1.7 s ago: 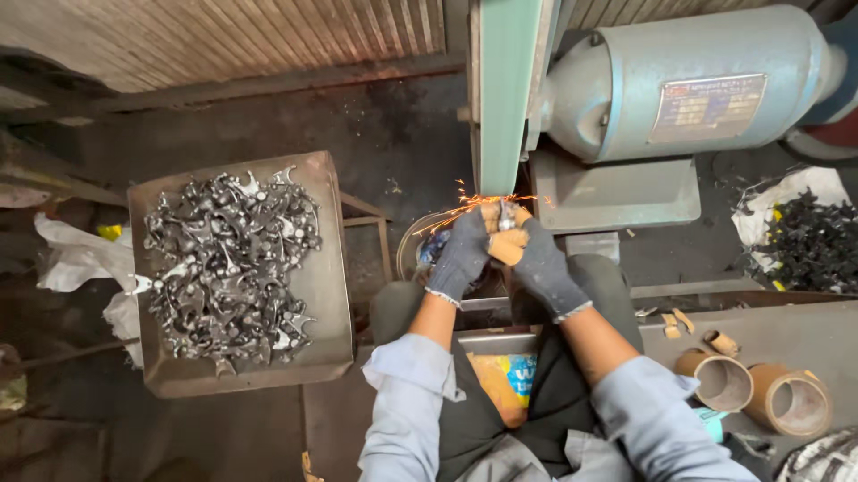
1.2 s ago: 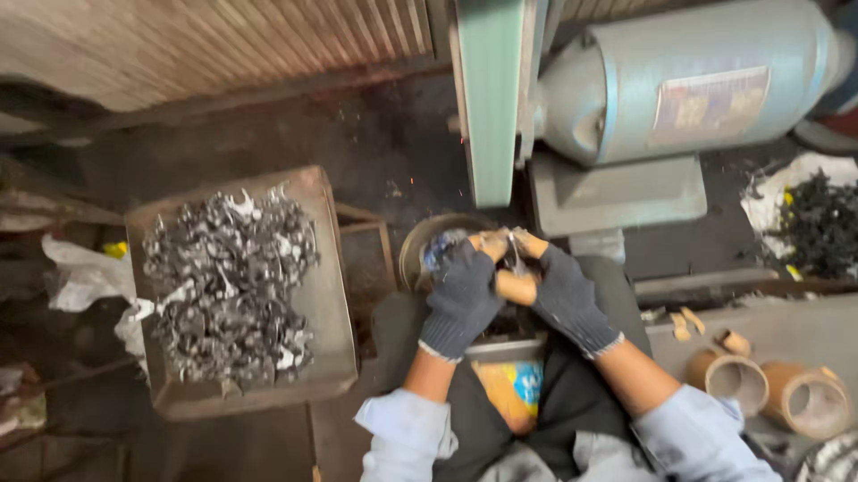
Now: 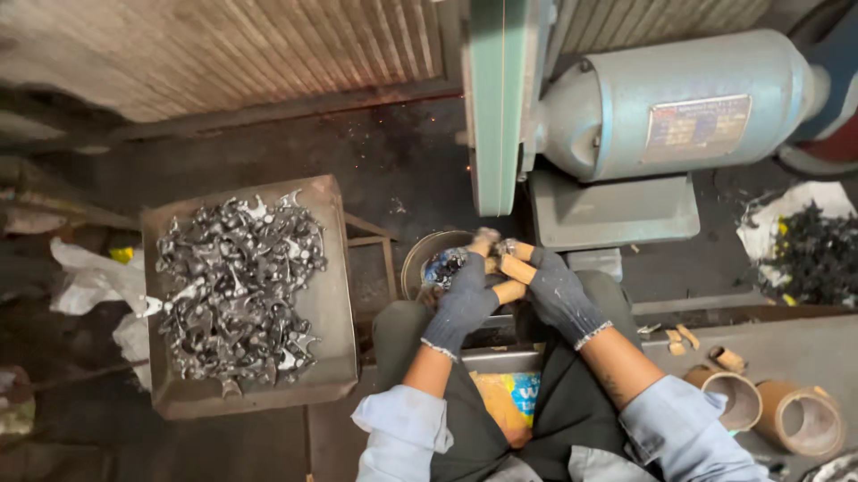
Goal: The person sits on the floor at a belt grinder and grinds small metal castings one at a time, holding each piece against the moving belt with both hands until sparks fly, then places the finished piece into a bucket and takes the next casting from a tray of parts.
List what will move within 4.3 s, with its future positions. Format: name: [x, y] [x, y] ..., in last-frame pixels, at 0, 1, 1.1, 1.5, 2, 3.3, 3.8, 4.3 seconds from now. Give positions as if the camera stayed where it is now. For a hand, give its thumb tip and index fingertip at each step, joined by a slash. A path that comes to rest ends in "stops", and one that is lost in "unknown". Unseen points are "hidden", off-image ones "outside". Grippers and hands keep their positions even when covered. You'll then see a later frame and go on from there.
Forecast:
small forked metal casting: [500, 250] [525, 228] hidden hidden hidden hidden hidden hidden
small forked metal casting: hidden hidden hidden [325, 295] [488, 279] [522, 233] [491, 222] [496, 224]
left hand: [519, 289]/[500, 239] [488, 261]/[473, 237] [385, 297]/[389, 289] [339, 306]/[337, 294] [485, 290]/[481, 293] [524, 252]/[522, 236] [490, 241]/[482, 238] [499, 237]/[486, 234]
right hand: [503, 260]/[490, 254] [535, 212]/[531, 208] [534, 236]/[535, 222] [447, 329]/[447, 298] [508, 282]/[488, 280] [531, 236]/[537, 206] [488, 222]/[485, 231] [509, 219]/[494, 221]

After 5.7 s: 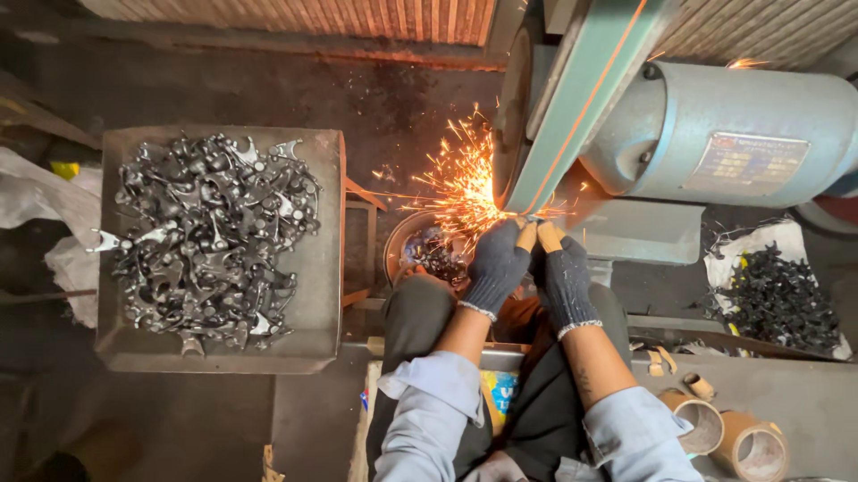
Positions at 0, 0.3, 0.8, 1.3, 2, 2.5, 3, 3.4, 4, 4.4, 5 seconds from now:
small forked metal casting: [531, 218] [519, 254] [513, 231] [518, 268] [514, 289] [512, 224] [519, 250] [509, 220] [527, 214] hidden hidden
left hand: [533, 225]/[525, 224] [517, 281]/[517, 244] [506, 222]/[521, 228] [508, 287]/[508, 250] [535, 327]/[529, 281] [518, 224]/[529, 233] [516, 263]/[530, 255] [505, 246]/[506, 244] [548, 215]/[560, 225] [347, 289]/[346, 284] [503, 328]/[484, 289]
right hand: [545, 227]/[532, 230] [518, 267]/[521, 253] [494, 255]/[497, 246] [505, 290]/[516, 252] [513, 299]/[490, 303] [504, 252]/[502, 233] [519, 266]/[511, 238] [511, 224]/[503, 223] [568, 201]/[553, 209] [530, 258]/[534, 242] [512, 281]/[505, 260]

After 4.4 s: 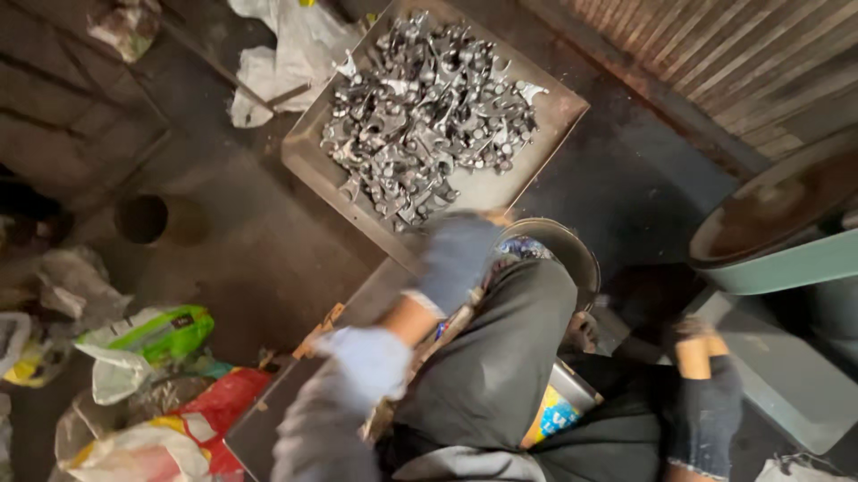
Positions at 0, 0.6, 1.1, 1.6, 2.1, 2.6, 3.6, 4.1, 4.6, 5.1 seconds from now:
small forked metal casting: hidden [617, 343] [605, 351] [633, 341] [670, 281] [686, 298] [672, 277] [669, 284] [689, 300] [670, 285]
left hand: [495, 240]/[495, 236] [606, 370]/[608, 327] [607, 382]/[608, 364] [626, 361]/[617, 331] [680, 287]/[660, 283] [672, 303]/[669, 299] [642, 289]/[642, 277] [662, 297]/[656, 286] [669, 301]/[684, 311] [665, 285]/[658, 282]
right hand: [682, 333]/[689, 323] [646, 339]/[646, 317] [623, 337]/[626, 320] [659, 349]/[637, 326] [675, 279]/[655, 267] [702, 313]/[687, 300] [681, 282]/[662, 281] [690, 289]/[665, 282] [688, 298]/[676, 297] [681, 293]/[659, 293]

